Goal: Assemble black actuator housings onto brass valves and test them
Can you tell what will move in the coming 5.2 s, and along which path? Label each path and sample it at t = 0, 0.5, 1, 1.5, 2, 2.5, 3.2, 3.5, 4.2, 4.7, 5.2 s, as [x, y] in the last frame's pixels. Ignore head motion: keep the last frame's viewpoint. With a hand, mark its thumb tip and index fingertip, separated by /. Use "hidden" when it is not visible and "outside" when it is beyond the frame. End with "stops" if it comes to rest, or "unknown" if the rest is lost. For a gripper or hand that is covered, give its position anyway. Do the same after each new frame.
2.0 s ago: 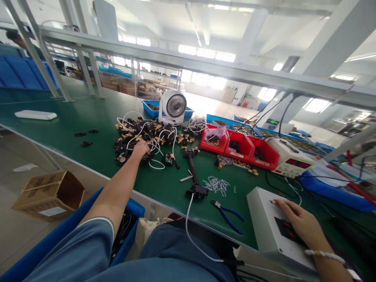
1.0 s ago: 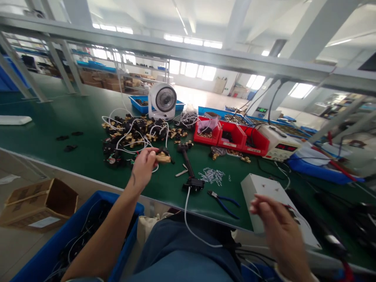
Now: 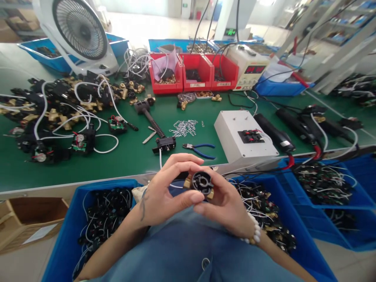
brass valve with black round collar: [200, 184] [197, 180] [201, 185] [202, 179] [205, 179] [203, 176] [187, 181] [193, 181] [197, 181] [192, 181] [190, 177]
black actuator housing with white cable: [165, 145] [165, 145] [165, 145] [165, 145] [166, 144] [164, 143] [168, 150] [171, 155] [172, 153] [184, 154] [182, 153]
left hand: [202, 197]/[204, 170] [206, 191]/[213, 169] [197, 193]/[209, 165] [194, 185]/[193, 155] [173, 150]/[163, 137] [157, 136]/[165, 133] [152, 134]/[168, 134] [157, 138]/[174, 137] [152, 133]/[173, 138] [178, 153]/[179, 129] [178, 157]/[181, 132]
right hand: [194, 209]/[193, 174] [222, 167]/[187, 175] [216, 176]/[192, 183] [208, 189]/[200, 168] [209, 186]/[207, 168] [217, 186]/[206, 169] [191, 198]/[187, 169] [193, 201]/[195, 169] [205, 191]/[196, 167] [201, 182]/[189, 170] [189, 186]/[188, 163]

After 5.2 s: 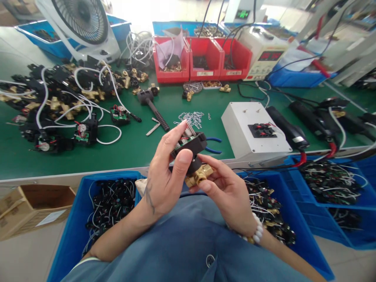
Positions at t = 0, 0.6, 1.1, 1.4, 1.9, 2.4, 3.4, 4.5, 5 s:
brass valve with black round collar: [197, 172] [205, 163] [221, 176] [223, 179] [186, 149] [186, 151] [185, 150] [212, 180] [197, 157]
black actuator housing with white cable: [190, 146] [200, 136] [217, 146] [217, 151] [178, 140] [179, 142] [177, 141] [204, 151] [188, 141]
left hand: [186, 150]/[189, 122] [210, 179]/[193, 121] [220, 186]/[211, 137] [223, 188]/[210, 142] [189, 156]/[175, 135] [189, 158]/[175, 136] [188, 158]/[174, 135] [213, 188]/[201, 139] [200, 165]/[184, 134]
right hand: [196, 182]/[194, 157] [214, 162]/[204, 150] [253, 136]/[214, 128] [254, 131]/[221, 137] [209, 118]/[209, 117] [202, 126]/[198, 124] unknown

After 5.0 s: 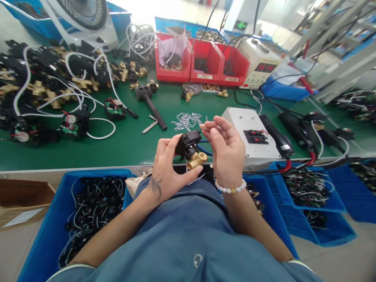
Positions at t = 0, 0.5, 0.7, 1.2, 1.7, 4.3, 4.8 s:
brass valve with black round collar: [196, 158] [190, 157] [190, 157] [189, 158] stops
black actuator housing with white cable: [189, 142] [185, 145] [184, 145] [183, 146] [185, 144] stops
blue-handled pliers: [204, 147] [204, 147] [204, 147] [204, 147] [204, 147] [209, 143] [259, 115]
small metal retaining clip: [201, 125] [191, 145] [188, 147] [188, 148] [189, 147] hidden hidden
left hand: [198, 166]/[184, 134] [192, 164]/[182, 137] [192, 164]/[184, 137] [192, 164]/[184, 137] stops
right hand: [212, 127]/[212, 120] [193, 141]/[193, 136] [192, 142]/[190, 143] [193, 142]/[189, 146] [200, 135]/[202, 119] [216, 140]/[212, 136] [233, 127]/[229, 119]

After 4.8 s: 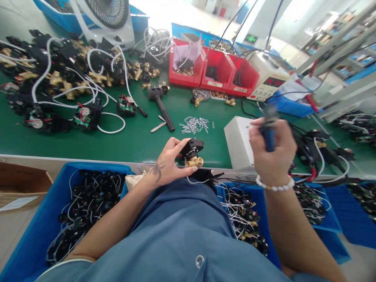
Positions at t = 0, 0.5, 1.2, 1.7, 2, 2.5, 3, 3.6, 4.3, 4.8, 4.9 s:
black actuator housing with white cable: [193, 147] [193, 149] [190, 151] [186, 143] [186, 143] [187, 144] [187, 144] [187, 145] [187, 144] [187, 145] [183, 148]
blue-handled pliers: [269, 129] hidden hidden [197, 153] stops
black mallet: [160, 103] [160, 103] [160, 103] [160, 103] [158, 103] [253, 6] [247, 125] [245, 121] [332, 85] [235, 128] [208, 146]
left hand: [195, 168]/[193, 141] [195, 169]/[194, 142] [197, 170]/[195, 143] [192, 164]/[186, 138] [190, 163]/[184, 137] [190, 163]/[185, 137] [190, 162]/[186, 137] [190, 164]/[187, 138] stops

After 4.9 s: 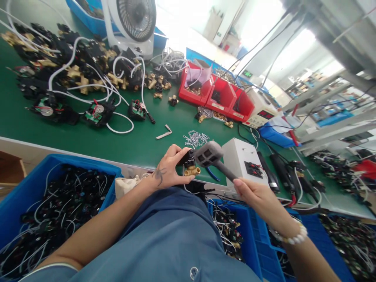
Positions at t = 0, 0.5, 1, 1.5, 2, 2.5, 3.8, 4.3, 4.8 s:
brass valve with black round collar: [192, 170] [193, 168] [193, 168] [192, 170] [192, 168] [192, 169] [195, 167] [194, 171] [194, 161]
black actuator housing with white cable: [187, 157] [192, 155] [191, 155] [188, 157] [191, 155] [187, 157] [193, 155] [190, 158] [193, 151]
black mallet: [216, 161] [278, 140] [247, 145] [218, 159] [291, 126] [211, 162] [264, 138] [212, 164] [185, 104]
left hand: [192, 175]/[194, 150] [192, 175]/[193, 150] [192, 175]/[193, 151] [192, 175]/[193, 151] [192, 175]/[193, 150] [192, 175]/[193, 151] [194, 174]/[195, 150] [196, 175]/[195, 150] [199, 180]/[197, 147]
right hand: [241, 177]/[248, 196] [264, 169]/[257, 190] [254, 172]/[251, 193] [239, 177]/[249, 197] [265, 165]/[257, 187] [237, 177]/[246, 197] [261, 166]/[255, 189] [232, 180]/[241, 198] [192, 116]/[190, 116]

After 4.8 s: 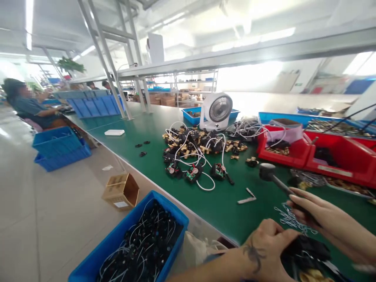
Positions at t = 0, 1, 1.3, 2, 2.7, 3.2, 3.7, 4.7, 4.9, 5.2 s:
brass valve with black round collar: [313, 273] outside outside outside outside outside outside outside outside outside
black actuator housing with white cable: [305, 251] [308, 259] [311, 261] [317, 259] [320, 262] [319, 262] [322, 261] stops
black mallet: [277, 181] [250, 183] stops
left hand: outside/[311, 245] outside/[315, 250] outside/[311, 263] outside/[302, 266] outside/[309, 272] stops
right hand: [292, 196]/[288, 195] [322, 271]/[315, 267] [329, 276]/[319, 274] outside outside outside outside outside outside outside

